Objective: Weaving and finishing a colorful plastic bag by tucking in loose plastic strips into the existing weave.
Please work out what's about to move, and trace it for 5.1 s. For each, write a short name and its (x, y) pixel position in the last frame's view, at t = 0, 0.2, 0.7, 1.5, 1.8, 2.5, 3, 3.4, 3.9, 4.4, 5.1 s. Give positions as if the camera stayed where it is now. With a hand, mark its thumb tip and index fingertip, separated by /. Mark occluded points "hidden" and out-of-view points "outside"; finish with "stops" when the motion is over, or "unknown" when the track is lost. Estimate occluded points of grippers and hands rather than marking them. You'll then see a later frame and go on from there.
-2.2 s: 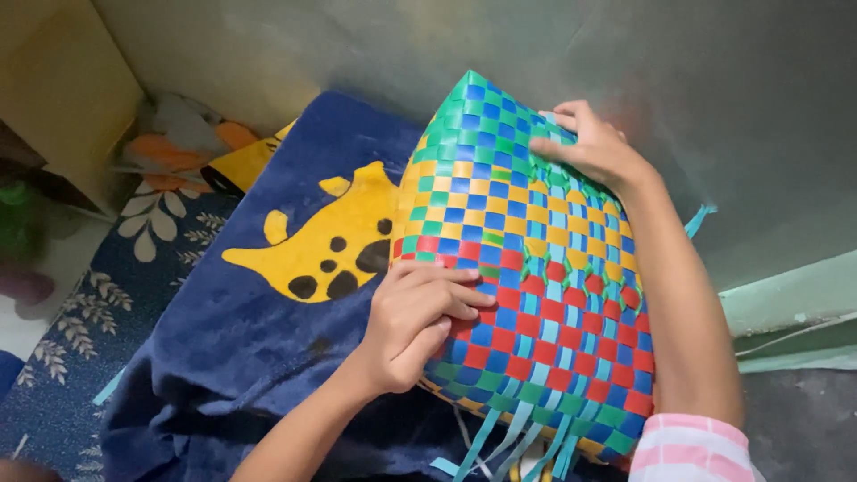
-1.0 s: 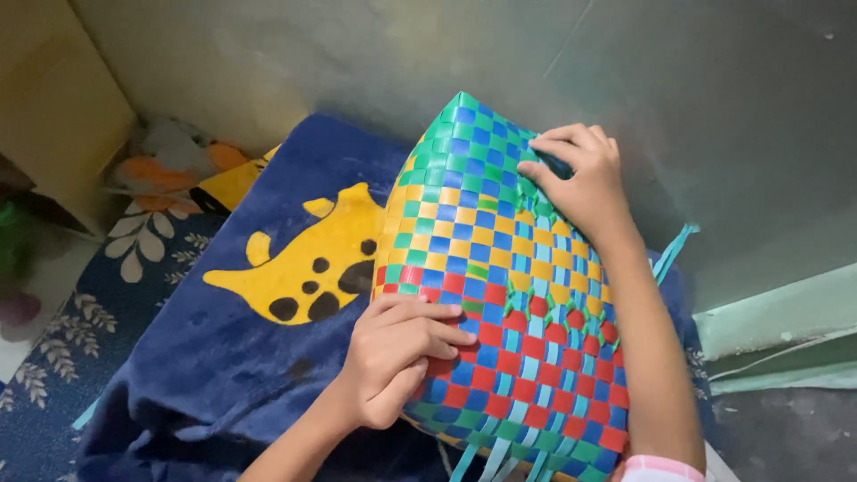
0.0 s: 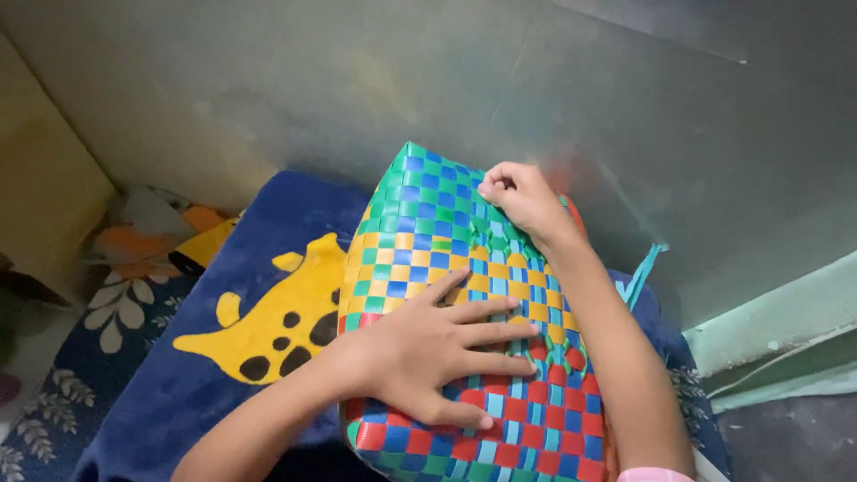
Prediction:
colorful woven plastic bag: (475, 321) (474, 324) (470, 315) (451, 304) (449, 305) (452, 301) (454, 305) (455, 304) (451, 305) (452, 309) (457, 317)
left hand: (487, 418)/(528, 373) (486, 415)/(528, 370) (484, 410)/(525, 369) (469, 406)/(514, 366) (471, 393)/(512, 368) (472, 393)/(514, 367) (473, 388)/(514, 366) (476, 391)/(517, 366) stops
right hand: (485, 192)/(485, 193) (488, 188)/(487, 190) (493, 160)/(500, 161) (478, 181)/(495, 169) (487, 190)/(489, 167) (488, 189)/(486, 180) (484, 184)/(479, 179) (486, 188)/(482, 182) (478, 183)/(475, 179) (465, 188)/(469, 181) (485, 162)/(469, 168)

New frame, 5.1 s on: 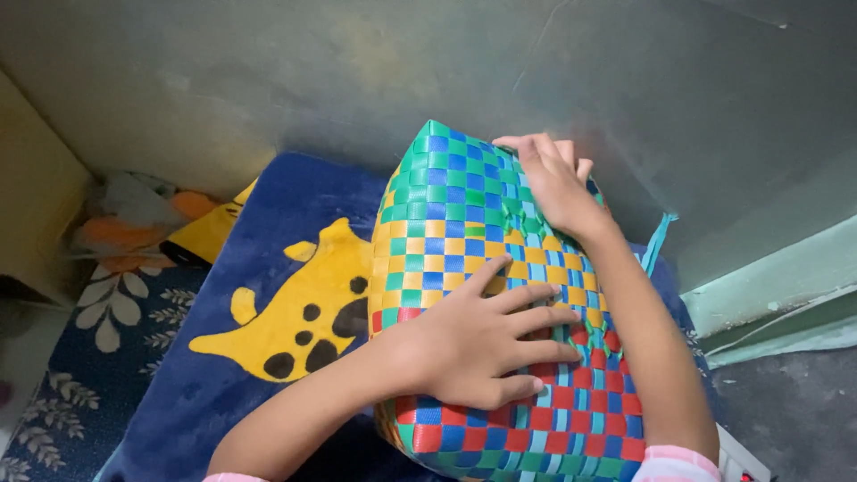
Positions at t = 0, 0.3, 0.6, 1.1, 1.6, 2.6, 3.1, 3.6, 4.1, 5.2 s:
colorful woven plastic bag: (502, 305) (505, 306) (506, 307) (506, 304) (506, 307) (507, 310) (504, 312) (519, 342) (526, 350) (521, 333)
left hand: (538, 385)/(572, 354) (539, 384)/(574, 352) (540, 385)/(574, 353) (539, 386)/(573, 354) (540, 386)/(572, 356) (539, 388)/(574, 355) (524, 380)/(560, 335) (532, 379)/(567, 344) (533, 383)/(565, 346) (535, 384)/(568, 353)
right hand: (525, 141)/(499, 147) (530, 126)/(498, 153) (531, 119)/(498, 147) (519, 119)/(497, 153) (523, 118)/(498, 157) (510, 156)/(500, 160) (544, 288)/(541, 240) outside outside outside

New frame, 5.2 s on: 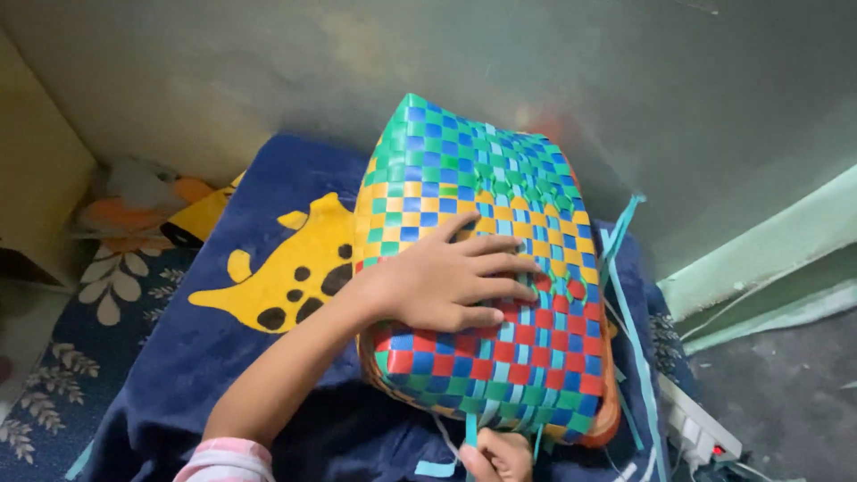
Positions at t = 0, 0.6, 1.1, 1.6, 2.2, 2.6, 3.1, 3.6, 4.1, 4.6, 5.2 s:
long light blue plastic strip: (640, 361) (640, 361) (640, 361) (640, 361) (661, 372) (654, 397) (645, 436) outside outside (764, 419) (743, 425)
left hand: (497, 320)/(527, 296) (500, 319)/(529, 294) (449, 247)/(510, 219) (159, 128)/(147, 75) (197, 131)/(185, 70) (291, 161)/(305, 96) (251, 156)/(268, 93) (349, 237)/(371, 195) (613, 331)/(632, 320) (589, 358)/(584, 346) (590, 356)/(577, 342)
right hand: (467, 453)/(473, 462) outside unknown

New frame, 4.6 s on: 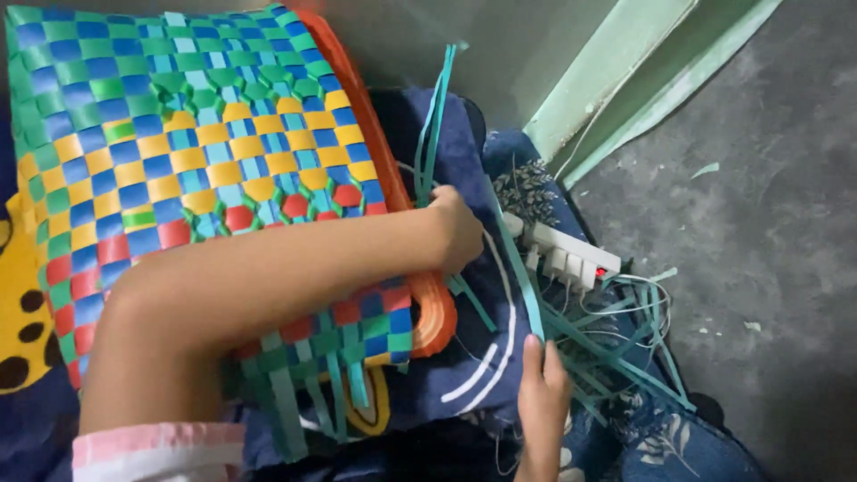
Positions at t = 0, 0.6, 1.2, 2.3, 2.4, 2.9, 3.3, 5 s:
long light blue plastic strip: (534, 315) (565, 303) (588, 314) (491, 240) (497, 236) (483, 224) (469, 230) (79, 453)
left hand: (454, 260)/(450, 247) (449, 258)/(437, 246) (514, 258)/(555, 247) (469, 220)/(482, 211) (489, 209)/(488, 204) (480, 194)/(476, 191) (460, 200)/(460, 197) (163, 364)/(153, 341)
right hand: (530, 342)/(527, 358) (536, 369)/(537, 376) (577, 362)/(575, 365) (494, 297)/(504, 311) (504, 298)/(512, 311) (494, 291)/(497, 302) (473, 289)/(483, 308) (530, 413)/(523, 422)

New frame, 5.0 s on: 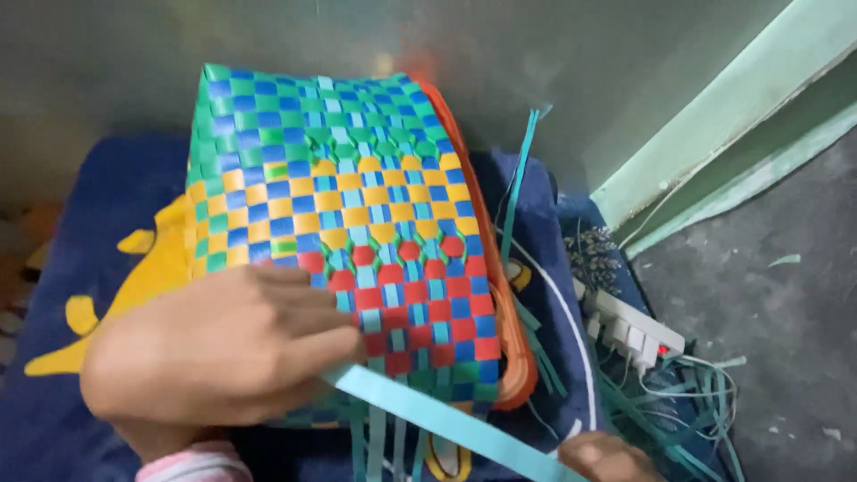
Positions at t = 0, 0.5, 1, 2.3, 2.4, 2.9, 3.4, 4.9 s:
long light blue plastic strip: (462, 428) (442, 411) (417, 481) (406, 426) (415, 421) (437, 441) outside outside
left hand: (323, 380)/(323, 359) (273, 313)/(316, 286) outside/(336, 443) (335, 300)/(302, 319) (349, 301)/(315, 313) (335, 351)/(331, 331) (242, 336)/(236, 301) (264, 347)/(245, 318)

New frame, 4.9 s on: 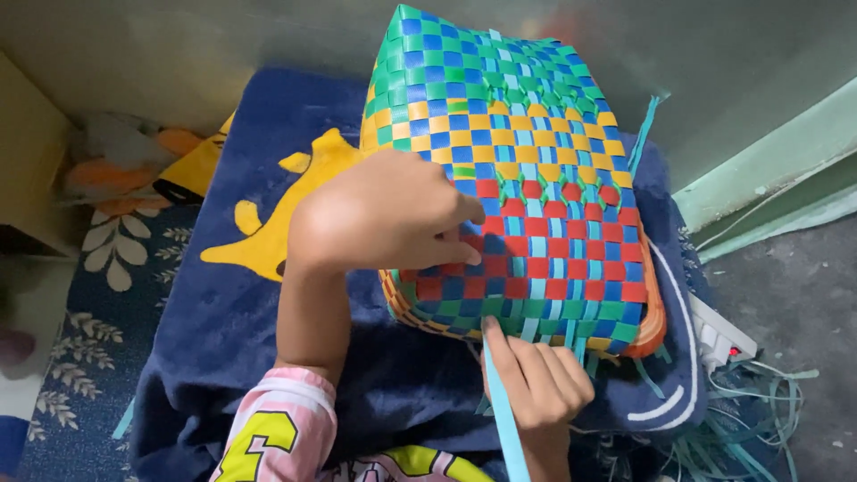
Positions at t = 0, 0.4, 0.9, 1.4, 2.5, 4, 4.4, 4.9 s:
colorful woven plastic bag: (506, 190) (507, 190) (509, 189) (506, 190) (495, 184) (493, 177) (489, 179) (496, 190)
long light blue plastic strip: (505, 418) (514, 420) (495, 389) (488, 377) (480, 369) (492, 309) (474, 372) (478, 370)
left hand: (464, 249)/(444, 225) (468, 253)/(449, 228) (469, 262)/(457, 227) (472, 261)/(447, 230) (472, 259)/(452, 228) (474, 258)/(487, 204) (472, 254)/(488, 199) (473, 247)/(496, 199)
right hand: (505, 334)/(492, 323) (501, 336)/(497, 324) (546, 336)/(547, 299) (488, 295)/(505, 283) (513, 316)/(516, 283) (496, 311)/(497, 297) (485, 310)/(496, 283) (483, 302)/(492, 284)

